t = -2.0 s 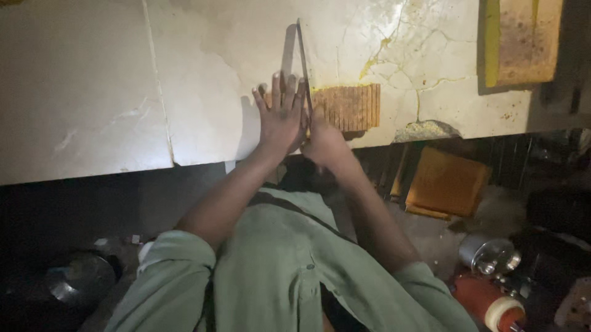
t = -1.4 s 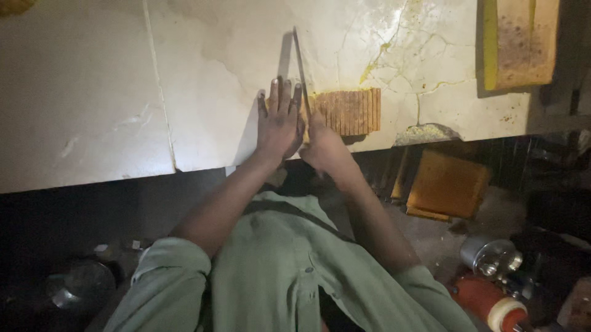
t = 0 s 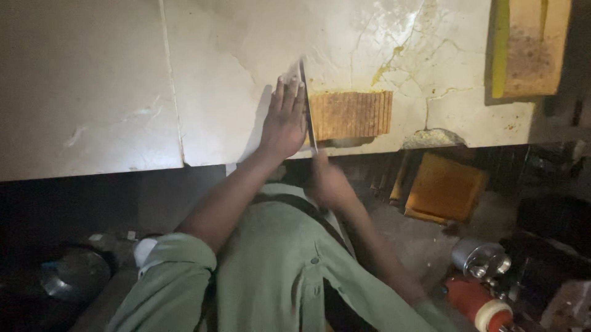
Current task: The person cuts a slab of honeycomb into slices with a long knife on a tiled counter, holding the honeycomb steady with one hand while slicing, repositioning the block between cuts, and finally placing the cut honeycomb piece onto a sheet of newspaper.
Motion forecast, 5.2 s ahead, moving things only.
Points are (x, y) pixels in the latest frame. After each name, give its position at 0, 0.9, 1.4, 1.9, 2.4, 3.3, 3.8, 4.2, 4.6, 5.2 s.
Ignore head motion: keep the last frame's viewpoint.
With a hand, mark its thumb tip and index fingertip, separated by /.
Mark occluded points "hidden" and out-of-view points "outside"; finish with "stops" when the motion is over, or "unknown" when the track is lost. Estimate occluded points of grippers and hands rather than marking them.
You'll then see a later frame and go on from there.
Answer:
long knife: (311, 127) (304, 137) (309, 154) (301, 134) (291, 98) (287, 102) (288, 144) (282, 121) (387, 121) (339, 70)
golden-brown honeycomb block: (336, 114) (335, 115) (334, 115) (333, 115) (331, 115) (331, 116) (335, 118) (338, 115) (338, 115) (285, 109)
thin yellow end slice: hidden hidden hidden hidden hidden hidden hidden (270, 115) (242, 108) hidden
left hand: (304, 114)/(299, 83) (297, 116)/(294, 84) (296, 117)/(291, 86) (291, 114)/(287, 82) (287, 114)/(284, 81) (280, 113)/(273, 83) (278, 118)/(277, 87) (268, 111)/(255, 81) (250, 122)/(240, 94) (253, 148)/(236, 115)
right hand: (314, 177)/(323, 166) (310, 186)/(320, 158) (309, 189)/(315, 185) (297, 183)/(309, 164) (287, 155)/(299, 130) (279, 159)/(297, 132) (281, 198)/(294, 174) (284, 175)/(293, 158) (359, 173)/(372, 154) (343, 111)/(346, 102)

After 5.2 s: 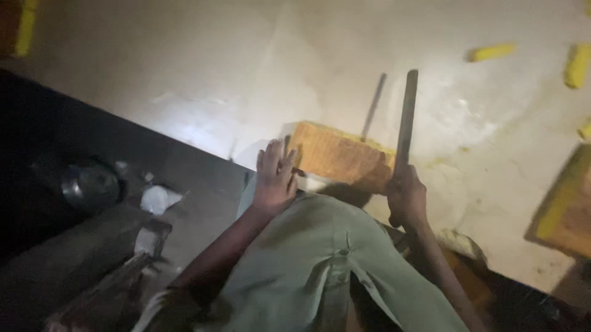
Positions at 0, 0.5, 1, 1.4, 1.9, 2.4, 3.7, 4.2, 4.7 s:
long knife: (404, 143) outside (311, 99) (497, 248) (446, 281) (506, 255) (389, 221) (404, 209) (399, 201)
golden-brown honeycomb block: (340, 157) (130, 2) outside hidden hidden hidden hidden hidden hidden
golden-brown honeycomb block: (571, 201) (571, 201) (571, 201) (571, 201) (571, 201) (565, 201) (374, 197) (366, 192) (367, 192)
left hand: (295, 173)/(296, 140) (123, 35)/outside (113, 4)/outside (301, 166)/(300, 139) (420, 239)/(444, 232) (587, 151)/outside (384, 218)/(412, 184) (403, 207)/(417, 182) (392, 216)/(407, 197)
right hand: (389, 179)/(395, 173) (205, 50)/(201, 28) (339, 134)/(344, 123) (450, 259)/(448, 259) (413, 295)/(411, 293) (475, 271)/(476, 275) (371, 256)/(384, 244) (390, 243)/(403, 229) (375, 238)/(384, 234)

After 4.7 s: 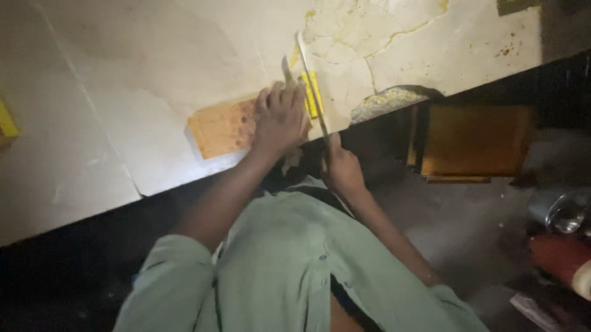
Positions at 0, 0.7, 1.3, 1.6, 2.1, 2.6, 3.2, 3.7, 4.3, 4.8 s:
long knife: (318, 103) (296, 78) (301, 85) (316, 137) (286, 83) (299, 98) (300, 112) (306, 143) (308, 148) (284, 112)
left hand: (310, 123)/(305, 93) (297, 100)/(286, 67) (299, 102)/(283, 70) (296, 108)/(281, 74) (290, 104)/(275, 72) (292, 104)/(274, 73) (287, 106)/(270, 77) (284, 110)/(268, 80) (279, 111)/(262, 81) (273, 109)/(255, 80)
right hand: (326, 155)/(332, 144) (304, 134)/(316, 106) (314, 142)/(318, 115) (320, 174)/(325, 152) (296, 135)/(304, 108) (306, 145)/(315, 128) (315, 158)/(316, 134) (316, 202)/(317, 165) (315, 199)/(320, 169) (295, 163)/(299, 131)

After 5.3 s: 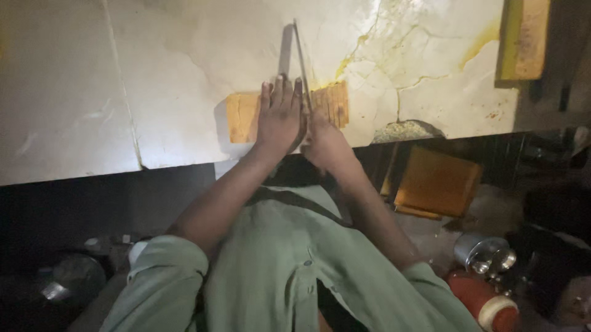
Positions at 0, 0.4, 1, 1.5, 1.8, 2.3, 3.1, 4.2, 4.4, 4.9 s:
long knife: (307, 92) (307, 134) (309, 147) (310, 155) (298, 110) (297, 137) (291, 110) (290, 146) (281, 107) (286, 147)
left hand: (304, 112)/(297, 79) (302, 113)/(293, 83) (298, 117)/(290, 83) (294, 116)/(287, 84) (292, 114)/(283, 81) (288, 113)/(279, 82) (284, 110)/(274, 78) (277, 113)/(268, 80) (273, 109)/(264, 75) (270, 111)/(262, 79)
right hand: (303, 148)/(314, 119) (316, 185)/(322, 155) (312, 199)/(320, 176) (308, 204)/(318, 175) (299, 161)/(308, 136) (305, 177)/(310, 174) (290, 165)/(301, 132) (292, 203)/(303, 179) (280, 161)/(292, 128) (296, 190)/(299, 170)

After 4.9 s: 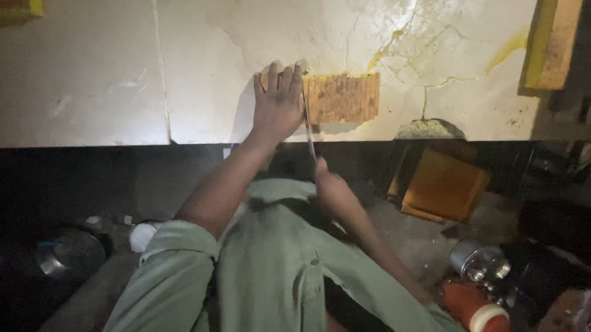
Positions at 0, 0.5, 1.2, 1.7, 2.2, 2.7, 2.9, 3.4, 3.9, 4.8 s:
long knife: (309, 136) (305, 121) (305, 142) (291, 82) (292, 83) (289, 113) (284, 78) (287, 99) (283, 128) (274, 105)
left hand: (301, 98)/(297, 64) (297, 96)/(294, 63) (291, 99)/(288, 66) (289, 97)/(283, 64) (283, 97)/(280, 63) (281, 95)/(276, 61) (278, 96)/(273, 62) (277, 100)/(272, 62) (275, 102)/(269, 64) (265, 97)/(257, 64)
right hand: (316, 180)/(320, 161) (298, 180)/(312, 146) (298, 182)/(313, 173) (290, 151)/(301, 120) (284, 140)/(296, 116) (294, 163)/(300, 143) (283, 138)/(293, 114) (284, 159)/(296, 134) (281, 185)/(290, 157) (272, 157)/(282, 136)

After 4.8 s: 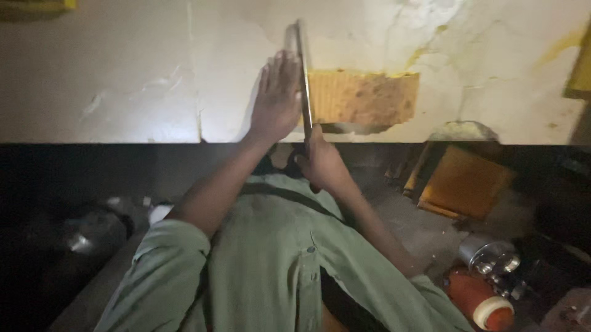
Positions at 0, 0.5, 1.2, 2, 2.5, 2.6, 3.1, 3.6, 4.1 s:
long knife: (307, 101) (423, 63) (68, 22) (360, 57) (466, 159) (470, 166) (519, 191) (530, 181) (538, 185)
golden-brown honeycomb block: (360, 99) (349, 96) (8, 27) (4, 40) hidden hidden hidden hidden hidden
golden-brown honeycomb block: (583, 60) (583, 60) (583, 60) (583, 60) (583, 60) (583, 60) (583, 60) (583, 60) outside
left hand: (297, 93)/(292, 58) (282, 140)/(274, 106) (25, 73)/outside (90, 90)/(36, 89) (410, 151)/(428, 130) (447, 133)/(465, 114) outside unknown
right hand: (302, 155)/(313, 134) (409, 104)/(412, 95) (139, 72)/(102, 46) (385, 96)/(382, 87) (448, 186)/(453, 185) (444, 194)/(454, 194) (488, 208)/(491, 214) (509, 198)/(513, 205) (514, 200)/(516, 205)

